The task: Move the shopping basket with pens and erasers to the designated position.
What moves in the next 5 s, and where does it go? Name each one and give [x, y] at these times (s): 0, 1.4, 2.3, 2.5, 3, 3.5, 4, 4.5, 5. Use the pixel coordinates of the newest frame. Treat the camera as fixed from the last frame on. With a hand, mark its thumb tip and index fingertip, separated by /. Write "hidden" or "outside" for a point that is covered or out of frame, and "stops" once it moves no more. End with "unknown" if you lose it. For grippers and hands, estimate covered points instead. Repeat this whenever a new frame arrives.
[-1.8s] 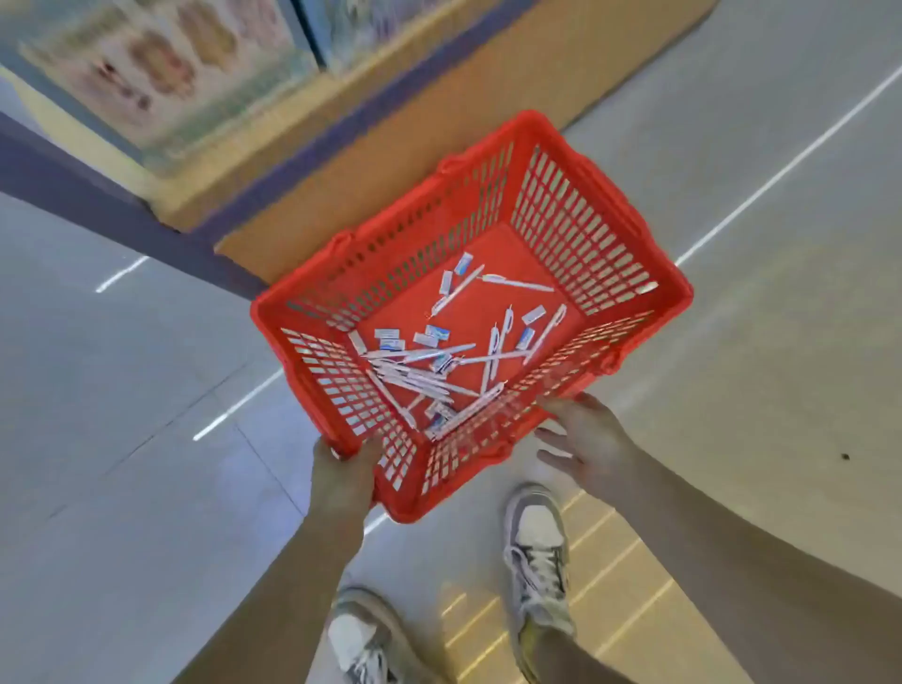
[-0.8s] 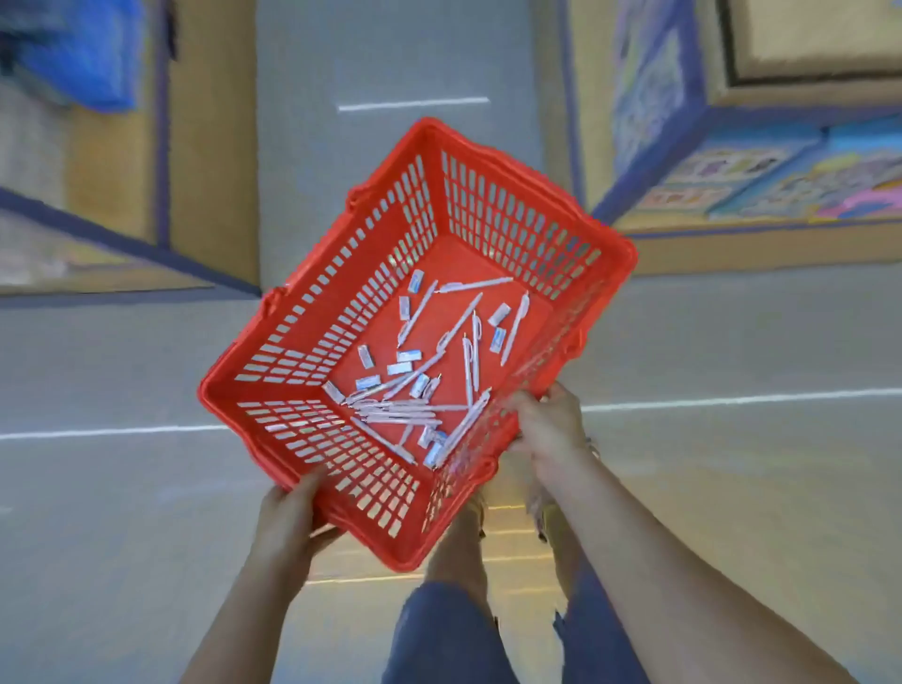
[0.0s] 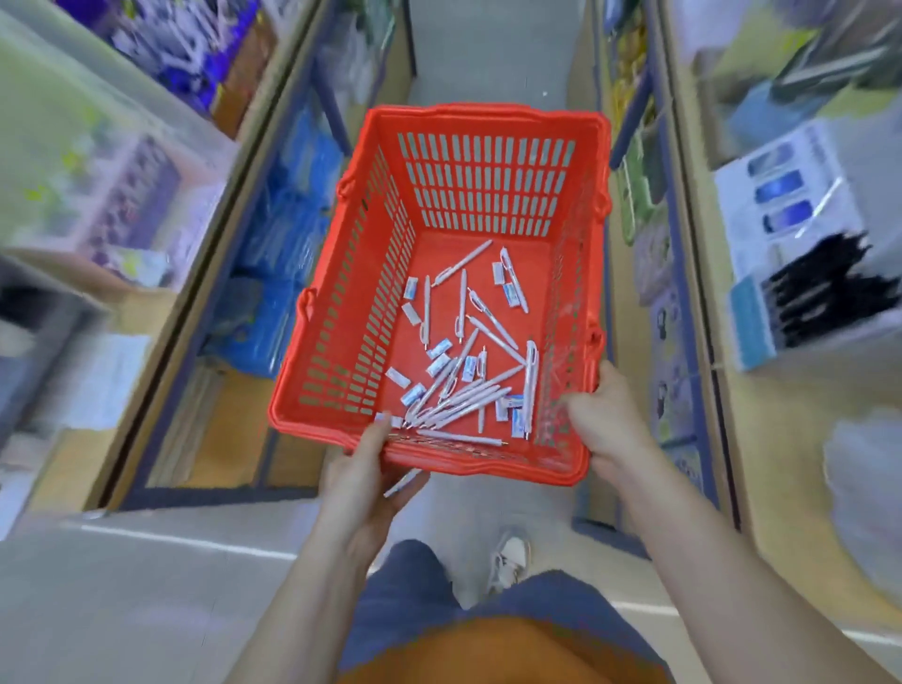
red shopping basket: [454, 296] outside outside outside outside outside [630, 40] [641, 45] [641, 52]
left hand: [393, 418]/[399, 419] outside outside outside outside outside outside outside outside
right hand: [543, 395]/[549, 366] outside outside outside outside outside [629, 5]/[629, 12] [646, 10]/[653, 18] outside

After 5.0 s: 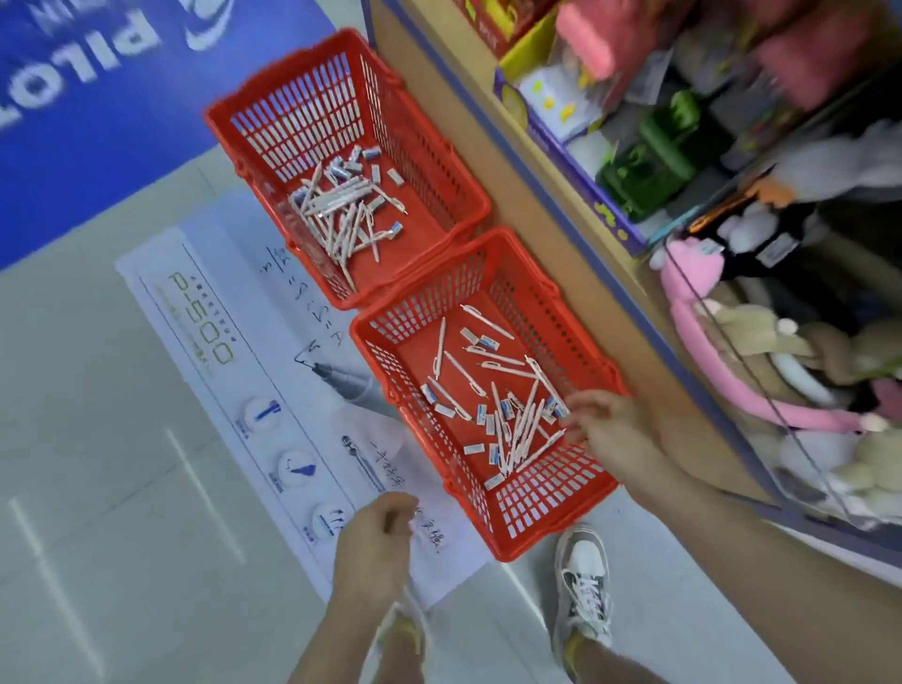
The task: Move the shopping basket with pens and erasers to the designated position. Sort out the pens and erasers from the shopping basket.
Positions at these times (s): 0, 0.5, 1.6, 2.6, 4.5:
bunch of white pens: hidden hidden [350, 186] [355, 155] hidden
bunch of white pens: hidden hidden [371, 235] [371, 183] hidden
left hand: [394, 527]/[424, 509] [123, 302]/[145, 286] [334, 195]/[336, 181] [355, 166]/[347, 168] [301, 200]/[334, 197]
right hand: [575, 422]/[559, 407] [371, 335]/[349, 317] [359, 236]/[374, 244] [368, 186]/[364, 194] [343, 236]/[361, 234]

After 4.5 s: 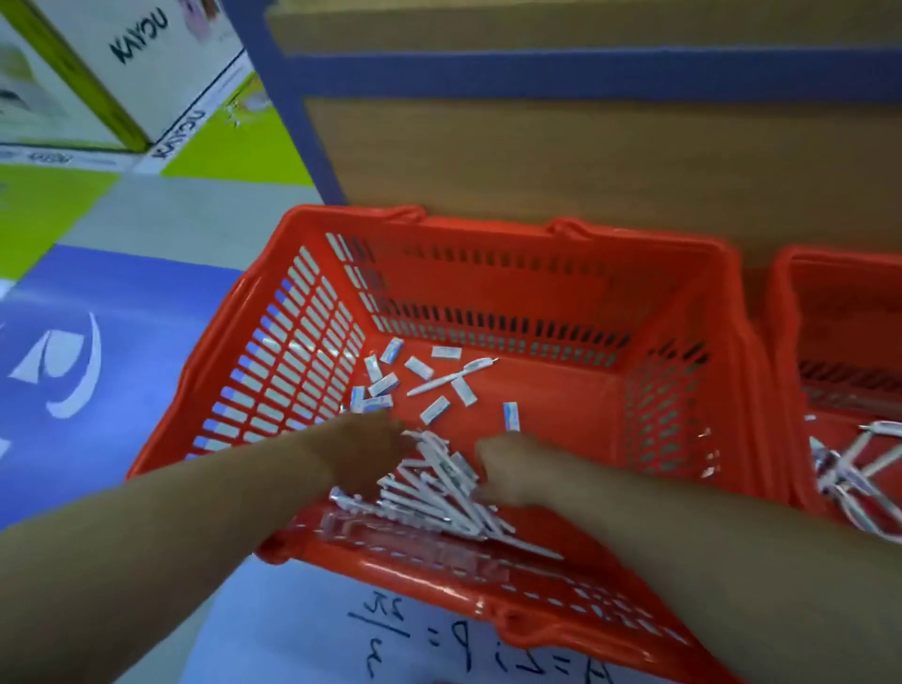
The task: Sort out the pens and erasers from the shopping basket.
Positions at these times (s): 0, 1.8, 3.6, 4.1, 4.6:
bunch of white pens: [409, 458] [901, 451] hidden hidden hidden
bunch of white pens: [454, 479] outside hidden hidden hidden
bunch of white pens: hidden [482, 556] [442, 448] [568, 449] outside
bunch of white pens: hidden hidden [489, 437] [694, 434] outside
left hand: [365, 490]/[406, 443] outside/[896, 442] [424, 450]/[443, 423] unknown
right hand: [476, 489]/[488, 461] outside [516, 455]/[519, 429] unknown

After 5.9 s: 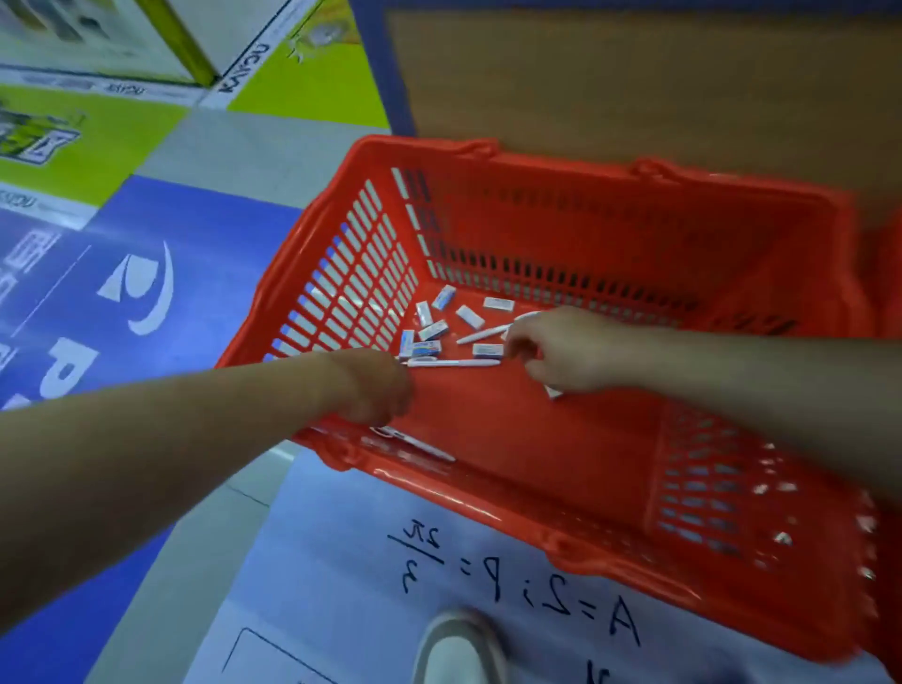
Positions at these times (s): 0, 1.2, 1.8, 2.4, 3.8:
white pen: [416, 443] [447, 359] [788, 265] outside hidden
pair of white pens: [493, 333] [530, 356] [851, 270] outside hidden
left hand: [388, 413]/[399, 410] [447, 363]/[444, 353] [841, 234]/[834, 214] outside [890, 439]/outside
right hand: [527, 355]/[507, 352] [546, 371]/[553, 376] outside/[851, 269] outside outside

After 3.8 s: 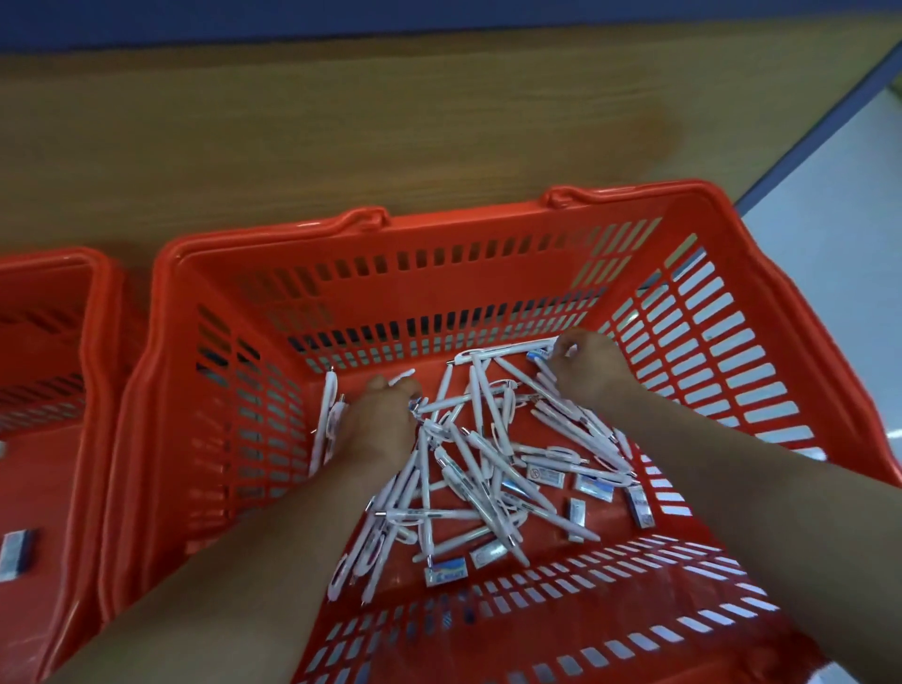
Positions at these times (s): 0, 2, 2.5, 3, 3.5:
handful of small erasers: [413, 405] hidden [1, 513] [1, 513] hidden
handful of small erasers: [547, 360] hidden [71, 480] [71, 480] hidden
handful of blue-white erasers: [467, 563] [467, 563] [467, 563] [467, 563] [491, 551]
handful of blue-white erasers: [589, 494] [589, 494] [589, 494] [589, 494] [559, 494]

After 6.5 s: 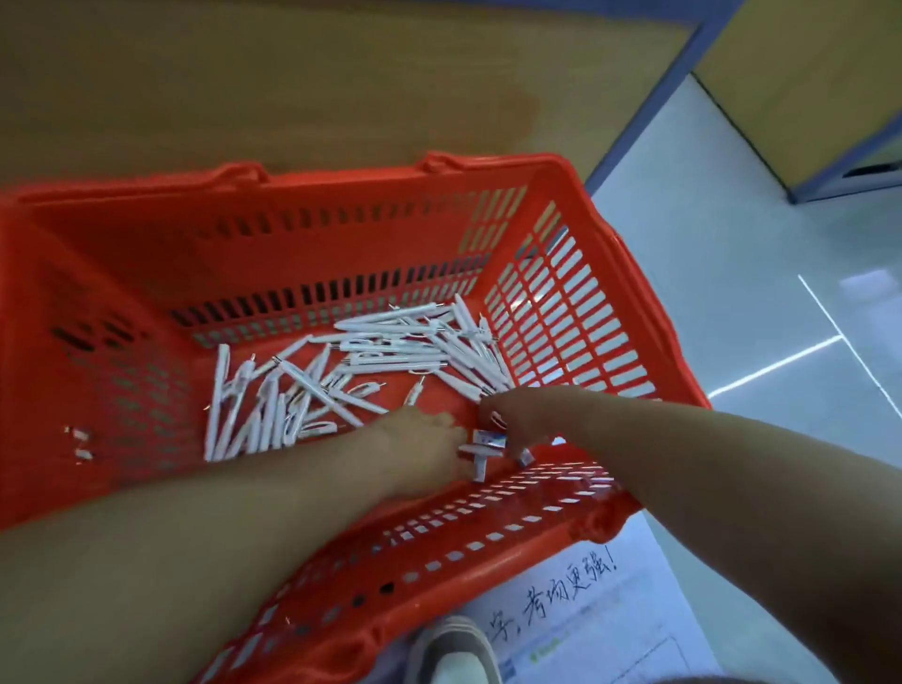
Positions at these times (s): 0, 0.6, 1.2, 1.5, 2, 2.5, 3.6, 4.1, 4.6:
handful of blue-white erasers: [465, 454] hidden hidden hidden hidden hidden outside outside outside
handful of blue-white erasers: [496, 437] [469, 413] [439, 452] hidden hidden hidden hidden outside outside
left hand: [467, 463]/[483, 455] [398, 428]/[404, 410] [334, 393]/[357, 356] [313, 394]/[304, 402] [330, 416]/[307, 397] [335, 356]/[339, 373] outside outside outside
right hand: [513, 453]/[493, 425] [485, 441]/[460, 405] [437, 458]/[418, 436] [472, 314]/[463, 314] [458, 344]/[446, 328] [436, 306]/[460, 323] unknown

